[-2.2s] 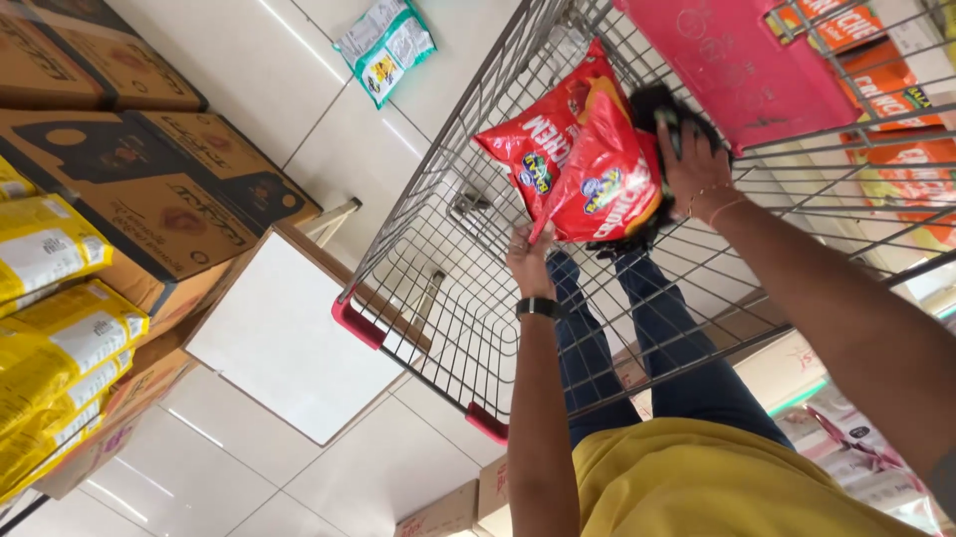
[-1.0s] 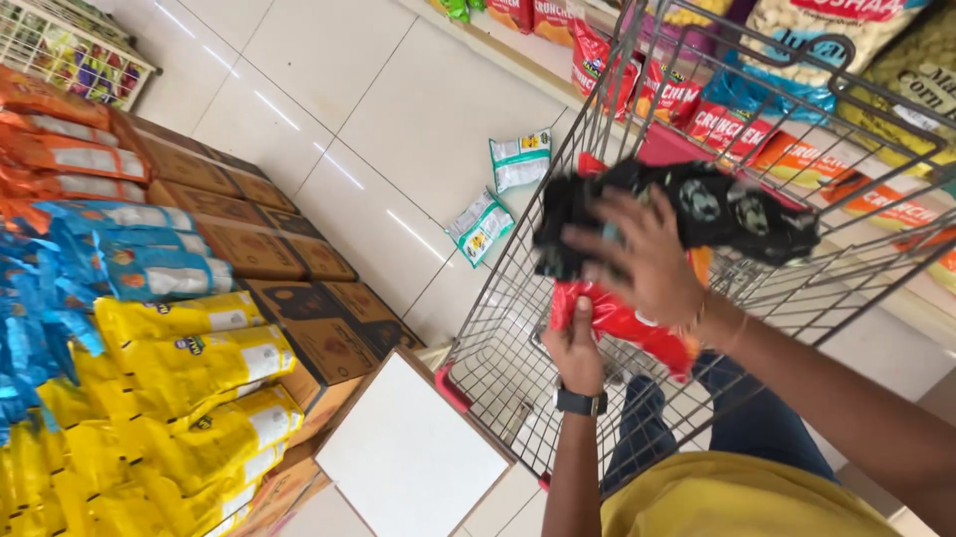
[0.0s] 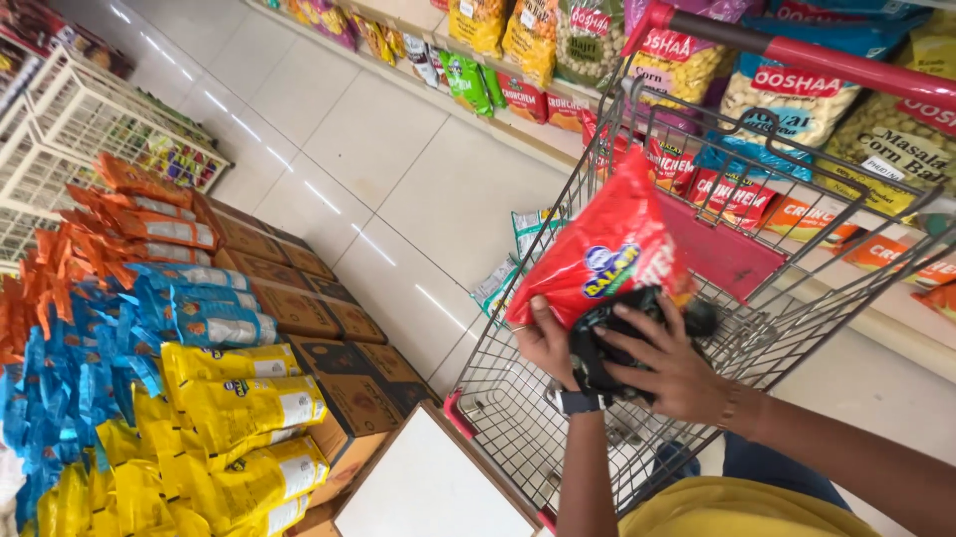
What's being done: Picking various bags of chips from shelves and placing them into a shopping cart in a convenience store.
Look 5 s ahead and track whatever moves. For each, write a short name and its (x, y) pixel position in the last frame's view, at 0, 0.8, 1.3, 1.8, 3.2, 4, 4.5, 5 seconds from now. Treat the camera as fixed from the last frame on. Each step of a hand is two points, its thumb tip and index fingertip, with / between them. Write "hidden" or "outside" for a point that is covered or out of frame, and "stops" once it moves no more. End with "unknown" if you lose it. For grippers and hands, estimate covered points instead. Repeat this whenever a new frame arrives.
red Crunchem chips bag: (605, 254) (651, 288) (708, 334) (623, 248) outside outside outside outside
black patterned cloth: (627, 343) (726, 308) (746, 439) (740, 359) hidden hidden hidden hidden
left hand: (529, 305)/(530, 297) (580, 304)/(586, 293) (570, 277)/(577, 267) (531, 273)/(539, 266) outside outside outside outside
right hand: (619, 393)/(601, 365) (714, 182)/(719, 164) (751, 256)/(674, 245) (723, 242)/(688, 242) outside outside outside outside

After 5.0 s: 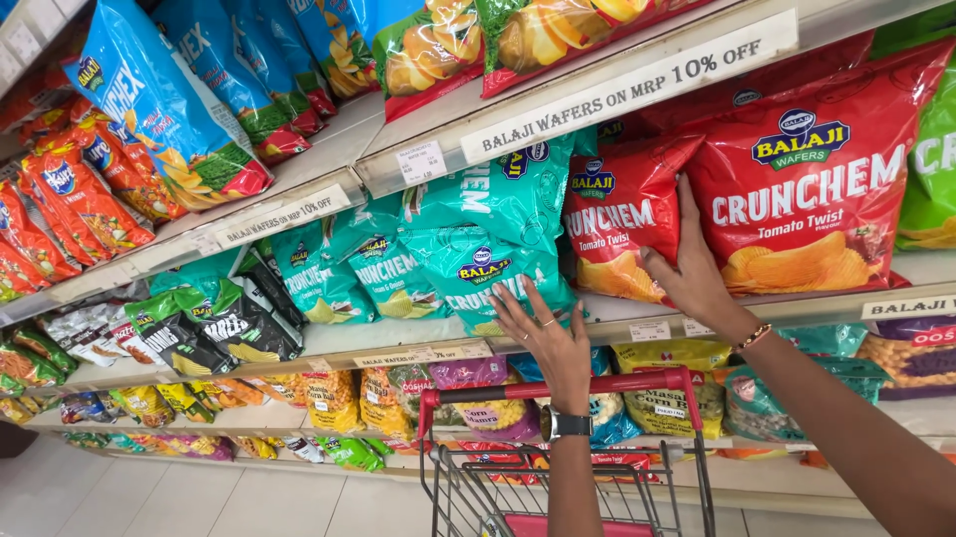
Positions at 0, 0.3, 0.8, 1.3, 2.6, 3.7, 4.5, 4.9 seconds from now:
red Crunchem chips bag: (623, 221) (620, 219) (605, 215) (600, 211) (607, 208) hidden hidden hidden
left hand: (580, 299)/(522, 279) (581, 301)/(523, 278) (589, 296)/(544, 273) (591, 296)/(545, 271) (648, 272)/(611, 234) outside outside outside
right hand: (645, 254)/(686, 175) (640, 238)/(678, 165) (607, 229)/(639, 176) (612, 209)/(648, 159) (709, 250)/(715, 206) outside outside outside

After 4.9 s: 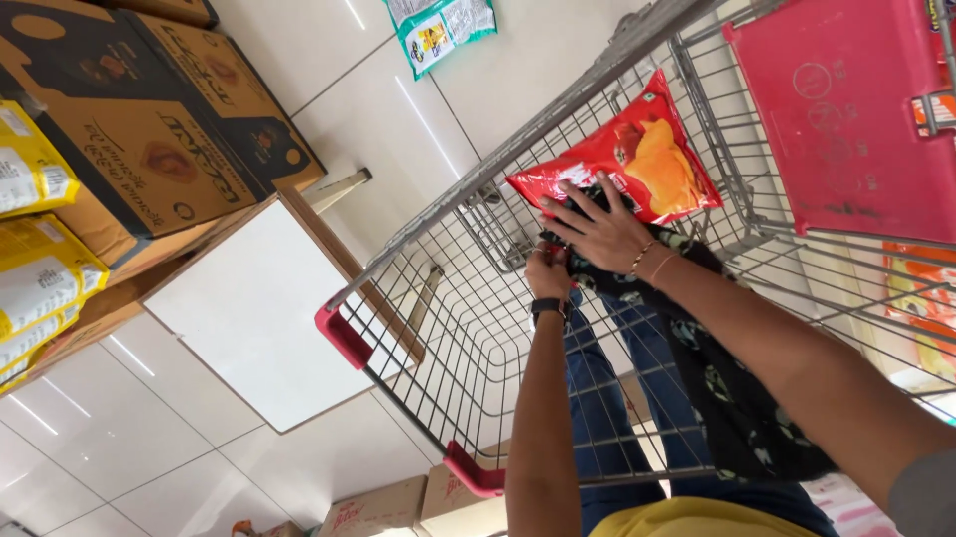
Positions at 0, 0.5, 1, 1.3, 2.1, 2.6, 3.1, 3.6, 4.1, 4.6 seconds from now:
red Crunchem chips bag: (624, 167) (615, 151) (604, 190) (607, 170) outside outside outside outside outside hidden
black patterned cloth: (702, 351) (674, 335) (716, 313) (661, 311) (907, 397) outside outside outside outside outside
left hand: (557, 254)/(548, 244) (551, 217)/(547, 210) (557, 211)/(551, 208) (552, 209)/(553, 195) unknown
right hand: (575, 240)/(543, 216) (550, 178)/(559, 146) (638, 122)/(653, 98) (583, 193)/(577, 145) (927, 416)/(790, 360) outside outside outside outside unknown

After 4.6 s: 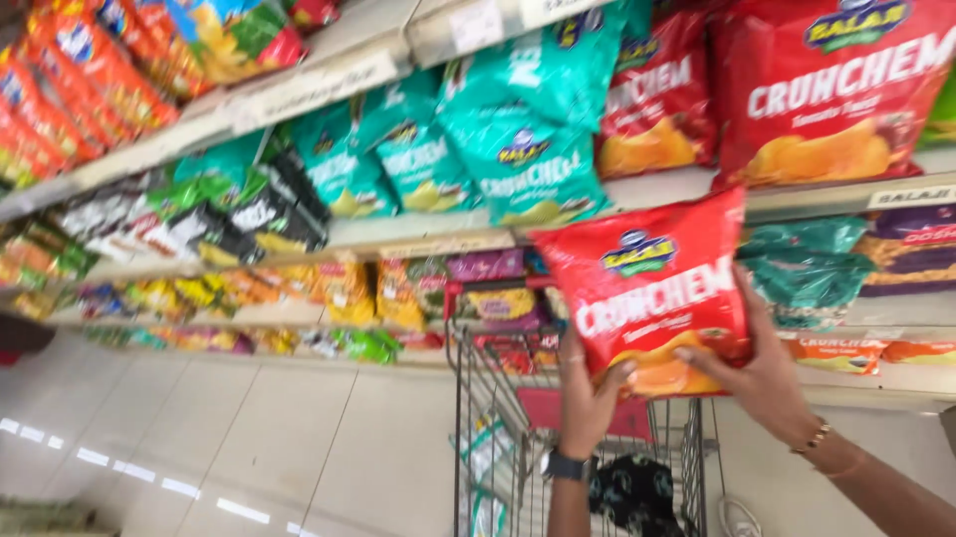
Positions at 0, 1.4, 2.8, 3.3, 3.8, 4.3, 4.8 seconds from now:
red Crunchem chips bag: (650, 298) (707, 60) (675, 67) (685, 77) stops
left hand: (628, 361)/(574, 311) (633, 126)/(580, 78) (617, 91)/(564, 44) (620, 88)/(562, 37) (628, 83)/(565, 22) (619, 91)/(561, 28) (644, 229)/(591, 175)
right hand: (684, 353)/(735, 267) (721, 119)/(771, 52) (623, 141)/(653, 62) (722, 118)/(747, 50) (820, 51)/outside (794, 62)/outside (670, 265)/(671, 207)

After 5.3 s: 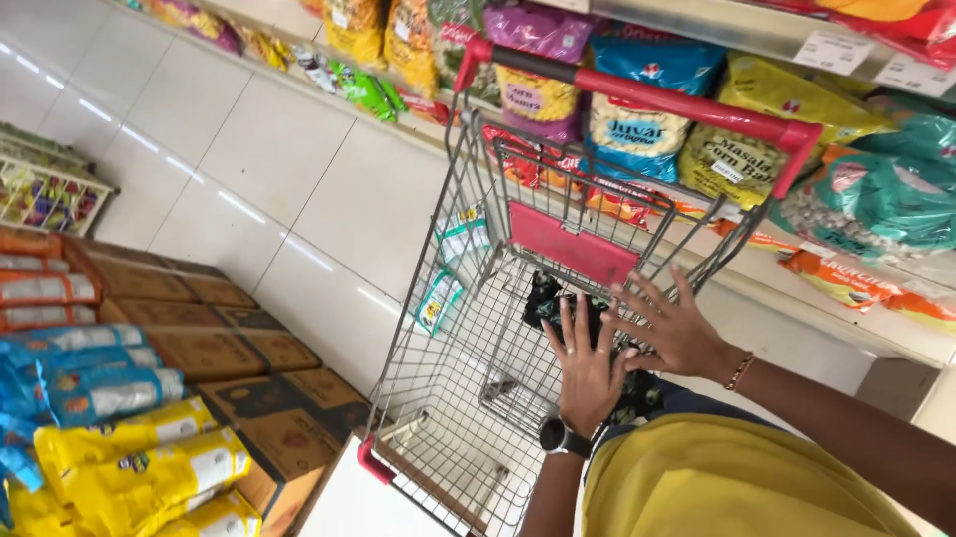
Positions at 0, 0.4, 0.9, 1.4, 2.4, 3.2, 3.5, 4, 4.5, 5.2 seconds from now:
black patterned cloth: (575, 321) (575, 321) (575, 321) (575, 321) (575, 321) (575, 321) (421, 277) (473, 237) (525, 116) (474, 148)
wire shopping cart with red handle: (545, 313) (545, 313) (498, 316) (430, 315) (391, 311) (349, 309) (366, 270) stops
left hand: (635, 350)/(611, 306) (630, 404)/(599, 353) (571, 375)/(573, 345) (500, 364)/(496, 336) (444, 355)/(418, 330) (394, 320)/(371, 301) (396, 294)/(380, 279) (376, 172)/(394, 174) (399, 166)/(391, 126) (472, 157)/(448, 109)
right hand: (625, 365)/(606, 312) (597, 372)/(573, 330) (562, 344)/(539, 309) (484, 335)/(482, 303) (413, 330)/(426, 303) (359, 298)/(368, 272) (361, 270)/(367, 246) (395, 190)/(405, 164) (463, 48)/(482, 38) (427, 128)/(427, 91)

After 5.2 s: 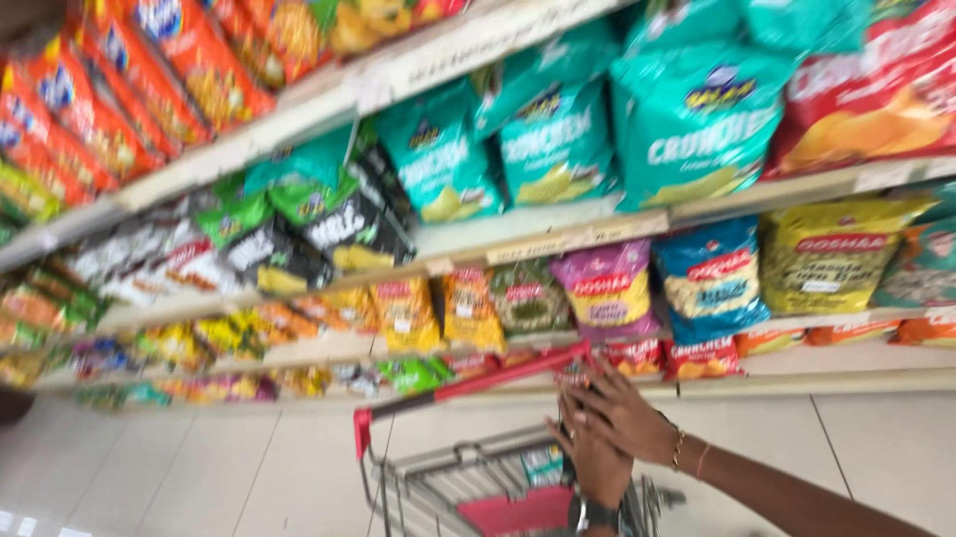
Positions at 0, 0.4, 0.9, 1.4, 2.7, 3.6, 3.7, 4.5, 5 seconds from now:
black patterned cloth: (628, 406) (628, 438) stops
teal Crunchem chips bag: (754, 22) (754, 22) (748, 4) outside outside outside stops
teal Crunchem chips bag: (702, 127) (702, 127) (702, 127) (702, 127) hidden hidden hidden (748, 97) (645, 158)
left hand: (628, 423)/(585, 385) (663, 346)/(605, 311) (763, 76)/(731, 41) (701, 67)/(723, 44) outside (495, 501)/(456, 489) (522, 442)/(477, 424) (723, 159)/(667, 130) (597, 235)/(590, 227)
right hand: (584, 414)/(569, 378) (693, 295)/(691, 261) outside outside (540, 517)/(531, 499) (517, 496)/(498, 466) (539, 440)/(522, 410) (777, 135)/(826, 69) (676, 212)/(716, 129)

